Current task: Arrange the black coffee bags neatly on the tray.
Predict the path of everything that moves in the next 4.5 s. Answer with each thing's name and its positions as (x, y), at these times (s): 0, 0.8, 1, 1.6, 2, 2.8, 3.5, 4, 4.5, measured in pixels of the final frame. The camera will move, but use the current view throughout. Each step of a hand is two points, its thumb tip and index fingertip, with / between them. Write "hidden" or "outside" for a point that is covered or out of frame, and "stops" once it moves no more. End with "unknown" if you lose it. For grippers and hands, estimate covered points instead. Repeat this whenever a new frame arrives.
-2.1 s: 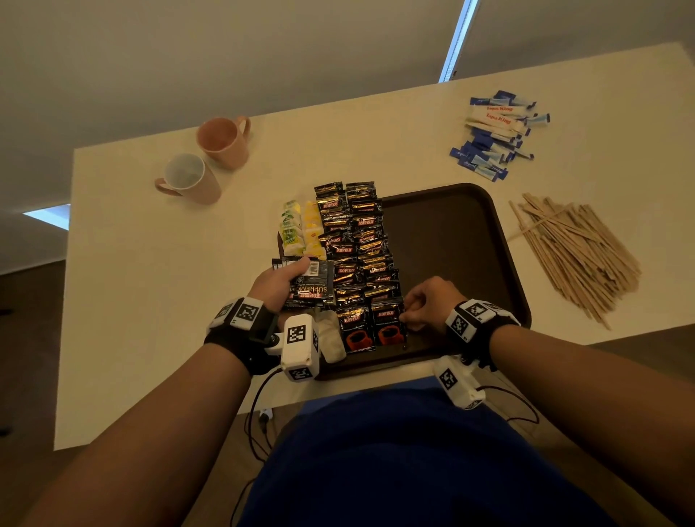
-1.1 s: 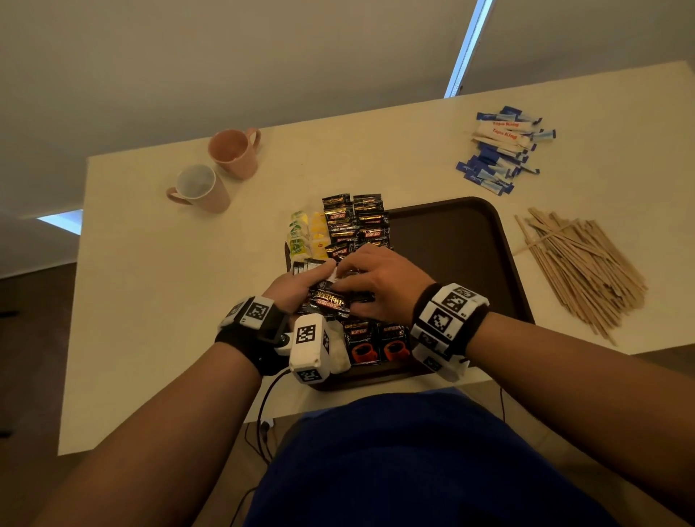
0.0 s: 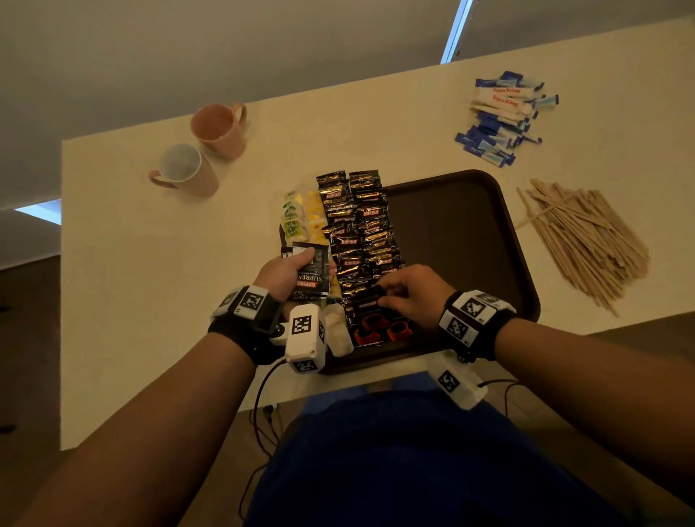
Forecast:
black coffee bag: (368, 309) (365, 334) stops
black coffee bag: hidden hidden hidden (323, 252) (327, 255) (396, 318) (394, 327) (392, 316) (396, 321)
left hand: (311, 251)/(323, 263) (305, 250)/(320, 260) (305, 254)/(322, 263) (314, 241)/(322, 251) (317, 242)/(322, 250) (308, 238)/(330, 244) (304, 241)/(326, 246) (302, 242)/(323, 248) (307, 251)/(330, 259)
right hand: (379, 301)/(373, 300) (371, 324)/(393, 331) (373, 309)/(394, 321) (344, 281)/(332, 264) (343, 278)/(334, 266) (407, 306)/(395, 296) (392, 340)/(420, 328) (388, 325)/(414, 318) (397, 279)/(429, 302)

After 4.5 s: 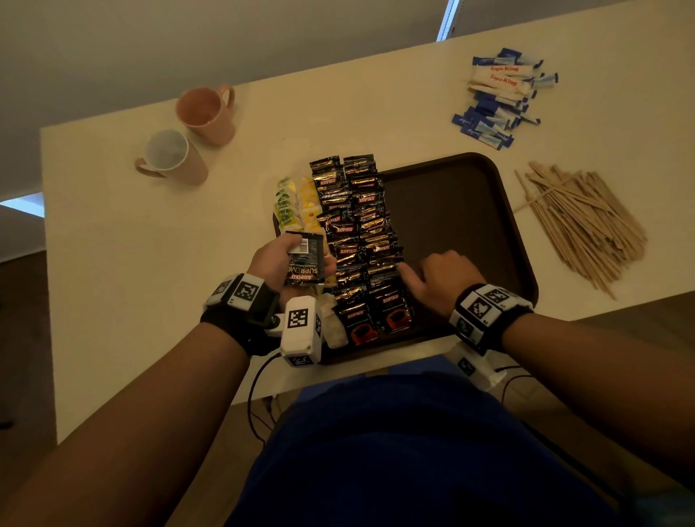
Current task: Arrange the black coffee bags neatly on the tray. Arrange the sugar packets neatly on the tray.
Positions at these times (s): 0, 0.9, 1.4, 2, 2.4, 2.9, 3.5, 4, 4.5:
stack of black coffee bags: (305, 259) (398, 313) (393, 317) (392, 317) (392, 317) (392, 317) (392, 317) (392, 317) hidden
left hand: (302, 239)/(326, 247) (329, 247)/(335, 252) (316, 249)/(326, 252) (304, 251)/(315, 248) (304, 250)/(315, 248) (307, 253)/(316, 250) (309, 246)/(319, 243) (334, 215)/(344, 213) (441, 135)/(454, 138)
right hand: (395, 267)/(427, 289) (410, 314)/(415, 316) (403, 316)/(424, 318) (421, 289)/(412, 271) (415, 278)/(405, 256) (403, 251)/(395, 228) (391, 226)/(380, 196) (415, 219)/(405, 213) (493, 142)/(487, 147)

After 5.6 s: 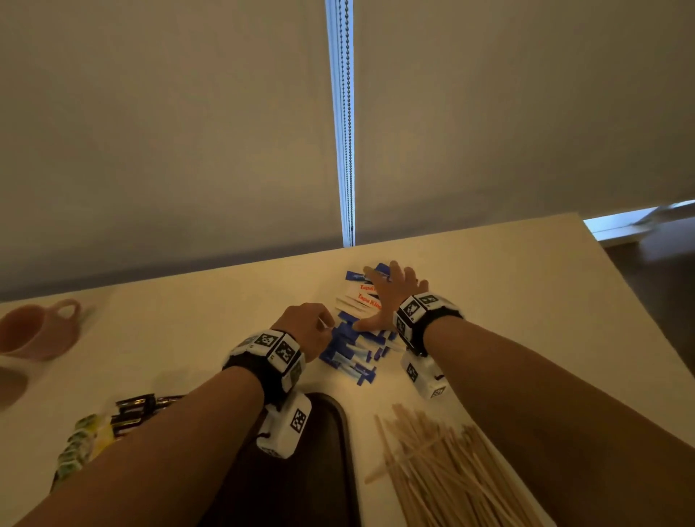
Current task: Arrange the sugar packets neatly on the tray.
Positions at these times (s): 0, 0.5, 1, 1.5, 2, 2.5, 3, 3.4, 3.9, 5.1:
bunch of blue and white sugar packets: (369, 294) (361, 299) (381, 270) (299, 282) (261, 278) (258, 302) (166, 246) hidden hidden hidden
left hand: (326, 327)/(330, 322) (327, 335)/(331, 330) (344, 324)/(340, 327) (338, 276)/(343, 284) (286, 268)/(310, 278) (287, 279)/(306, 306) (214, 176)/(245, 211) unknown
right hand: (357, 328)/(369, 267) (370, 318)/(365, 284) (375, 287)/(384, 266) (285, 313)/(295, 276) (242, 305)/(256, 262) (255, 339)/(270, 287) (159, 394)/(155, 203) unknown

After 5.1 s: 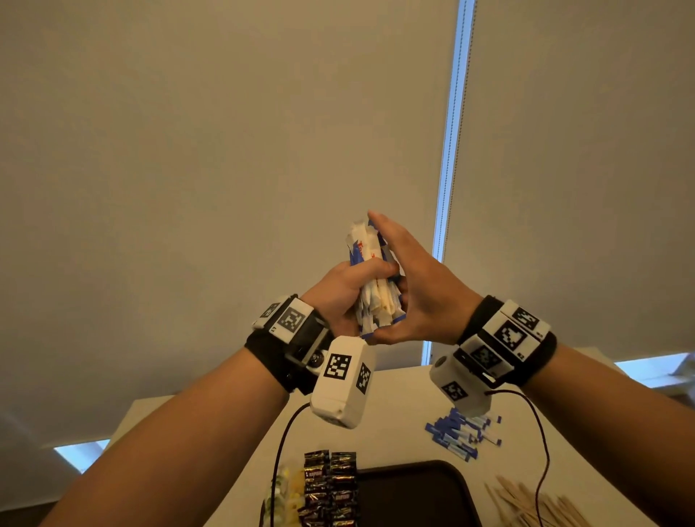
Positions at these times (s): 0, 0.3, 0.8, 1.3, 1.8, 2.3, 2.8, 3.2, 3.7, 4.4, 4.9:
bunch of blue and white sugar packets: (374, 277) (379, 279) (375, 287) (378, 295) (378, 290) (377, 295) (376, 295) (349, 303) (329, 386) (306, 429) (317, 444)
blue and white sugar packet: hidden hidden hidden hidden hidden hidden hidden hidden hidden (366, 415) (397, 504)
left hand: (394, 268)/(401, 269) (406, 275)/(409, 270) (400, 277)/(402, 279) (402, 281)/(404, 281) (402, 279)/(403, 278) (402, 282)/(404, 277) (405, 283)/(404, 281) (377, 298)/(372, 295) (353, 371)/(349, 377) (320, 414)/(322, 423) (333, 429)/(334, 437)
right hand: (362, 333)/(376, 214) (362, 331)/(371, 222) (368, 349)/(368, 224) (365, 349)/(359, 239) (363, 328)/(360, 237) (361, 334)/(358, 239) (359, 329)/(359, 232) (383, 331)/(381, 253) (348, 376)/(353, 381) (383, 417)/(383, 416) (404, 523)/(401, 503)

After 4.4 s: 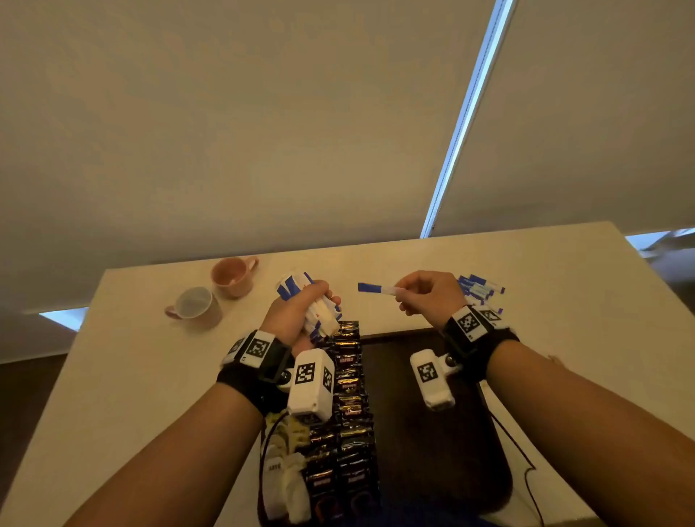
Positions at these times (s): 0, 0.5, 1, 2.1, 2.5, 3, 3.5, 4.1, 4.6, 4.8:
bunch of blue and white sugar packets: (311, 303) (323, 318) (324, 323) (320, 326) (321, 329) (326, 323) (332, 323) (319, 326) stops
blue and white sugar packet: (379, 289) (401, 364) (398, 367) (373, 346) (373, 349) (383, 346) stops
blue and white sugar packet: hidden hidden hidden hidden hidden hidden (341, 300) (385, 323) (391, 367) (391, 364)
blue and white sugar packet: hidden hidden hidden hidden hidden hidden hidden (383, 327) (387, 372) (389, 371)
blue and white sugar packet: hidden hidden hidden hidden hidden hidden hidden (383, 332) (393, 379) (397, 380)
left hand: (326, 288)/(329, 297) (340, 303)/(341, 310) (339, 309)/(342, 316) (333, 312)/(336, 318) (336, 314)/(338, 319) (334, 304)/(342, 303) (341, 307)/(351, 303) (331, 310)/(340, 308) stops
right hand: (398, 291)/(397, 290) (408, 381)/(404, 364) (396, 362)/(395, 362) (378, 342)/(380, 343) (380, 344)/(379, 346) (352, 312)/(355, 323) (351, 319)/(348, 317) (393, 335)/(395, 335) (403, 376)/(406, 369) (404, 373)/(409, 372)

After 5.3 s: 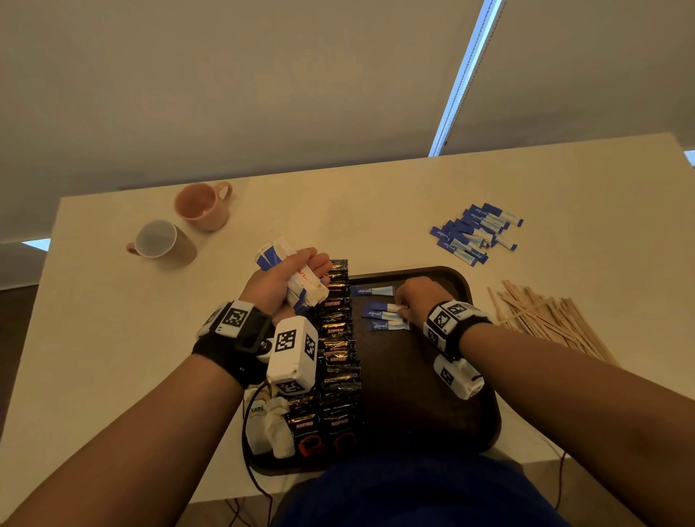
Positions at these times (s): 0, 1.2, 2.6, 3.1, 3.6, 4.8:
blue and white sugar packet: (383, 306) (406, 289) (395, 285) hidden hidden (410, 284)
blue and white sugar packet: (381, 315) (381, 315) (381, 315) (381, 315) (378, 314) (367, 299)
blue and white sugar packet: (389, 325) (389, 325) (389, 325) (389, 325) (386, 326) (368, 312)
right hand: (398, 310)/(398, 306) (416, 283)/(416, 283) (407, 280)/(407, 279) (376, 288)/(378, 286) (382, 312)/(387, 308) (377, 314)/(379, 310)

